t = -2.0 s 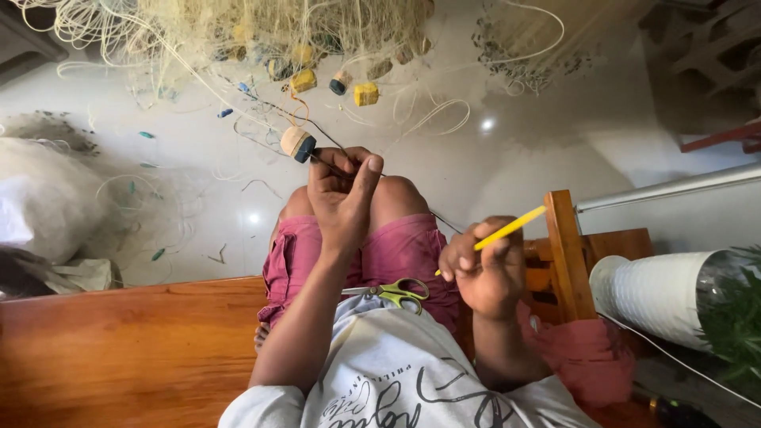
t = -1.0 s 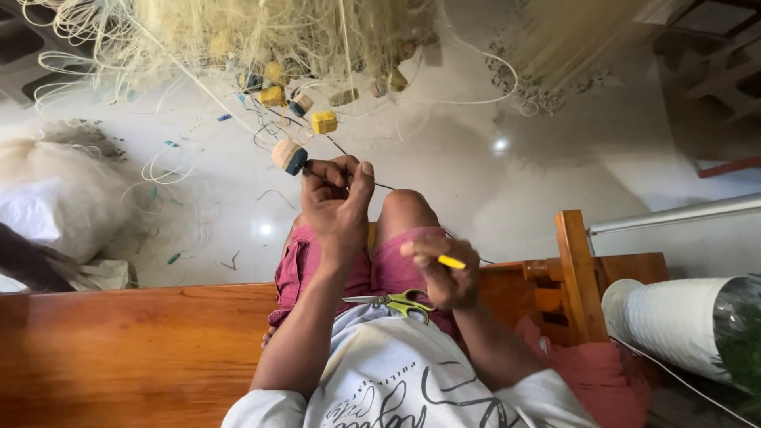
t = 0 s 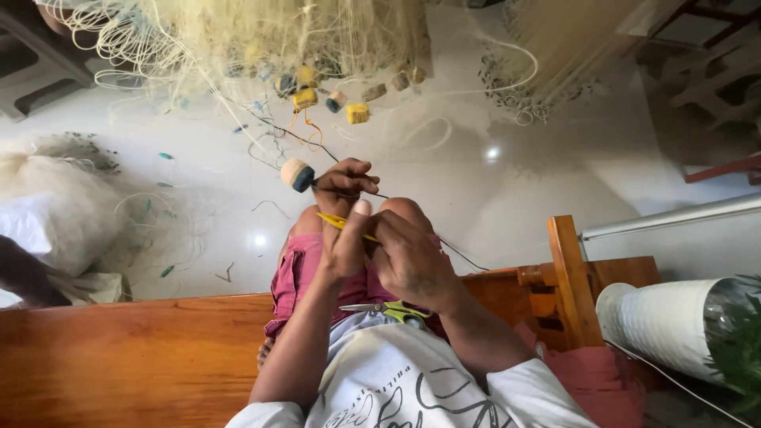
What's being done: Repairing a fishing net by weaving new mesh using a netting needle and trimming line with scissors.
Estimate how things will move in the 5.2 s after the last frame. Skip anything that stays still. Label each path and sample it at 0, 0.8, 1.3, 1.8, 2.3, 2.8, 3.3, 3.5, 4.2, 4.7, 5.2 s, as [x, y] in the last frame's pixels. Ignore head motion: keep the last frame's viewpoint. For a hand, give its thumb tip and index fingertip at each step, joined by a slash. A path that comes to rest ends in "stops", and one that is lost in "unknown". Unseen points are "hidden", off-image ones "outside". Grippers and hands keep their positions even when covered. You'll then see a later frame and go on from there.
yellow netting needle: [357, 232] [348, 214] [341, 219] [338, 224] [340, 222] [345, 223] [343, 216] [331, 210] [374, 201] [430, 156] [538, 180]
green-handled scissors: [385, 308] [388, 307] [500, 201] [419, 170] [421, 167] [417, 168] [459, 168] [443, 246] [387, 310] stops
cream and dark blue net float on line: [297, 175] [271, 170] [262, 173] [263, 177] [269, 172] [277, 169] [274, 160] [260, 157] [314, 154] [334, 151] [405, 140]
left hand: [363, 201]/[350, 183] [342, 186]/[318, 182] [338, 186]/[315, 191] [340, 191]/[319, 198] [343, 188]/[324, 193] [349, 190]/[332, 193] [339, 180]/[323, 182] [322, 177]/[308, 175] [377, 173]/[365, 158] [356, 172]/[384, 160] [382, 132]/[396, 97]
right hand: [383, 244]/[367, 243] [413, 325]/[396, 301] [510, 220]/[518, 191] [452, 173]/[440, 148] [453, 170]/[442, 145] [454, 167]/[437, 143] [479, 182]/[473, 152] [464, 259]/[453, 241] [389, 219]/[391, 198] [436, 170]/[410, 161] [513, 170]/[506, 163]

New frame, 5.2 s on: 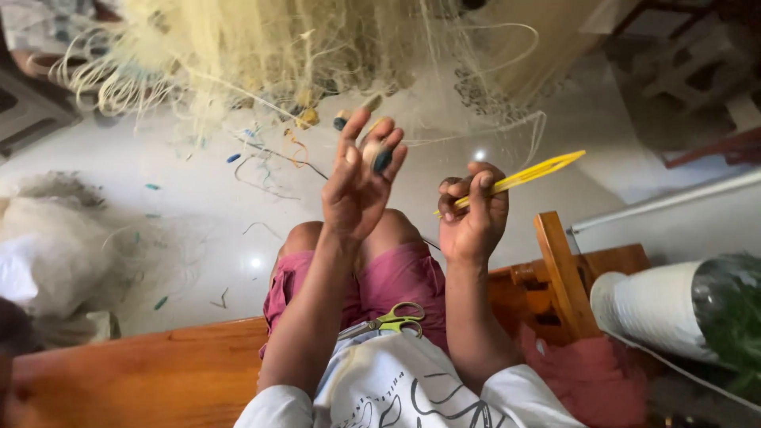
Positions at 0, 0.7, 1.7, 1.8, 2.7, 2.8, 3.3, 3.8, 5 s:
yellow netting needle: [509, 183] [488, 180] [381, 287] [389, 312] [454, 246] [448, 247] [409, 229] [402, 227] [400, 220]
green-handled scissors: [380, 323] [380, 323] [380, 323] [383, 323] [436, 249] [426, 247] [389, 231] [379, 230] [372, 222]
cream and dark blue net float on line: [377, 156] [379, 236] [302, 245] [308, 243] [312, 254] [312, 256] [312, 262] [312, 261] [317, 256]
left hand: [353, 150]/[364, 116] [381, 236]/[368, 228] [299, 244]/[282, 246] [309, 245]/[292, 246] [329, 248]/[300, 259] [328, 245]/[298, 260] [329, 247]/[302, 269] [332, 245]/[305, 266] [324, 242]/[303, 260]
right hand: [484, 175]/[477, 169] [466, 180]/[459, 175] [391, 307]/[378, 298] [396, 321]/[386, 310] [426, 269]/[437, 228] [421, 265]/[431, 222] [424, 239]/[407, 213] [418, 234]/[399, 208] [420, 222]/[398, 201]

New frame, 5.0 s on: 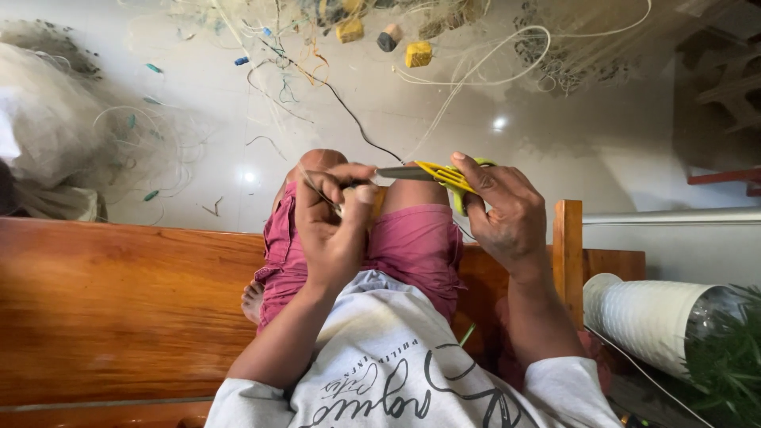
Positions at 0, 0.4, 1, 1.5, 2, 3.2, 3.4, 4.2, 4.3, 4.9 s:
yellow netting needle: [449, 177] [432, 182] [421, 187] [426, 185] [421, 250] [570, 176] [597, 163] [752, 187] [751, 187] outside
green-handled scissors: [433, 175] [421, 181] [407, 184] [414, 184] [406, 258] [394, 285] stops
cream and dark blue net float on line: [354, 197] [336, 198] [333, 206] [339, 205] [343, 172] [494, 172] [516, 183] [447, 195] [438, 191] [406, 176]
left hand: [367, 183]/[336, 199] [337, 188]/[319, 201] [346, 186]/[326, 206] [355, 189]/[334, 207] [333, 162]/[319, 168] [543, 187]/[508, 178] [560, 212]/[514, 195] [490, 200]/[446, 190] [477, 195]/[434, 186] [440, 173]/[398, 167]
right hand: [469, 184]/[456, 155] [441, 201]/[433, 164] [433, 203]/[418, 164] [442, 199]/[428, 164] [427, 279]/[419, 250] [546, 191]/[539, 172] [582, 180]/[571, 155] outside outside outside

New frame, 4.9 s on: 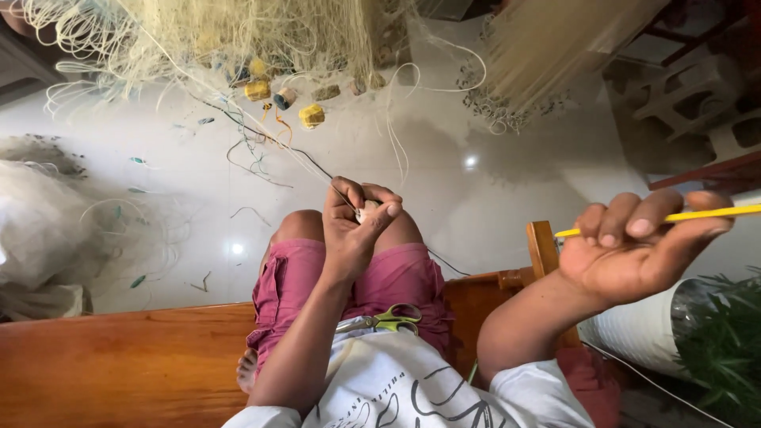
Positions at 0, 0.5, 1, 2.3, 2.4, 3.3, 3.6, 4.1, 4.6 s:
yellow netting needle: [672, 219] [577, 154] [574, 147] [422, 213] [417, 213] [431, 195] [436, 196] [416, 204] [424, 201]
cream and dark blue net float on line: [366, 213] [401, 216] [394, 223] [371, 226] [368, 227] [357, 211] [341, 212] [330, 220] [322, 227]
left hand: [394, 206]/[358, 207] [443, 231]/[399, 216] [430, 220]/[392, 219] [399, 219]/[364, 215] [396, 220]/[359, 217] [356, 208]/[345, 210] [343, 213]/[326, 215] [343, 213]/[317, 227] [346, 217]/[307, 225]
right hand: [715, 233]/[690, 200] [595, 164]/[557, 146] [590, 160]/[546, 144] [413, 232]/[406, 197] [408, 224]/[397, 204] [392, 197]/[389, 193] [393, 200]/[391, 194] [375, 209]/[373, 205] [379, 209]/[378, 205]

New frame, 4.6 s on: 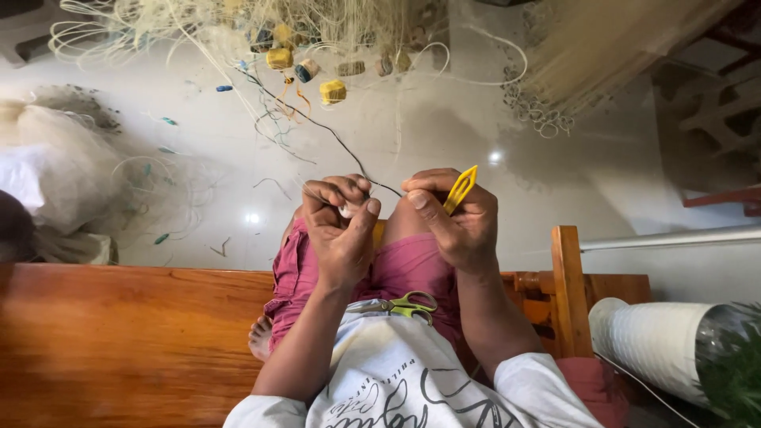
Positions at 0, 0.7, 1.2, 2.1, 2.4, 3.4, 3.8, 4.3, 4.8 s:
yellow netting needle: [459, 193] [453, 197] [441, 203] [445, 211] [445, 214] [405, 197] [367, 208] [372, 295] [428, 203]
cream and dark blue net float on line: [351, 208] [367, 218] [359, 224] [356, 231] [354, 233] [348, 227] [350, 222] [353, 215] [348, 214]
left hand: [377, 200]/[336, 204] [364, 204]/[353, 199] [377, 210]/[361, 210] [382, 213]/[365, 218] [380, 214]/[363, 221] [381, 214]/[355, 218] [384, 207]/[367, 212] [387, 202]/[360, 206] [380, 203]/[350, 205]
right hand: [412, 196]/[410, 192] [408, 199]/[405, 195] [394, 205]/[391, 199] [395, 208]/[392, 203] [394, 211]/[392, 205] [415, 187]/[416, 178] [378, 210]/[366, 188] [385, 306]/[376, 292] [435, 215]/[428, 198]

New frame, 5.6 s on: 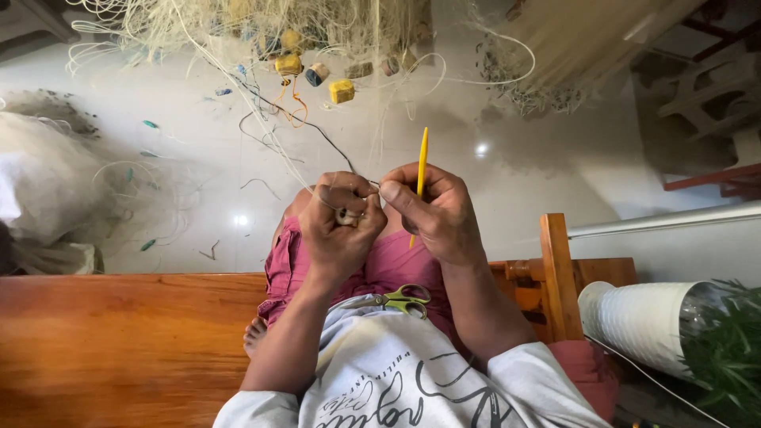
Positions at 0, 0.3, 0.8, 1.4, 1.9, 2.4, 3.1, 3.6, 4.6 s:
yellow netting needle: [421, 184] [423, 189] [392, 192] [393, 189] [466, 247] [425, 220] [420, 210] [386, 195] [508, 268]
cream and dark blue net float on line: [346, 216] [339, 209] [333, 206] [338, 209] [341, 211] [340, 202] [340, 200] [331, 211] [367, 198]
left hand: [376, 191]/[363, 208] [374, 190]/[351, 203] [369, 190]/[341, 197] [375, 196]/[347, 205] [372, 197]/[349, 206] [369, 190]/[345, 197] [357, 199]/[335, 194] [358, 218]/[317, 206] [381, 211]/[361, 194]
right hand: [387, 189]/[386, 184] [397, 197]/[393, 187] [403, 196]/[390, 183] [404, 195]/[388, 178] [476, 259]/[450, 234] [410, 222]/[393, 223] [405, 220]/[411, 241] [392, 195]/[386, 181] [505, 280]/[525, 280]

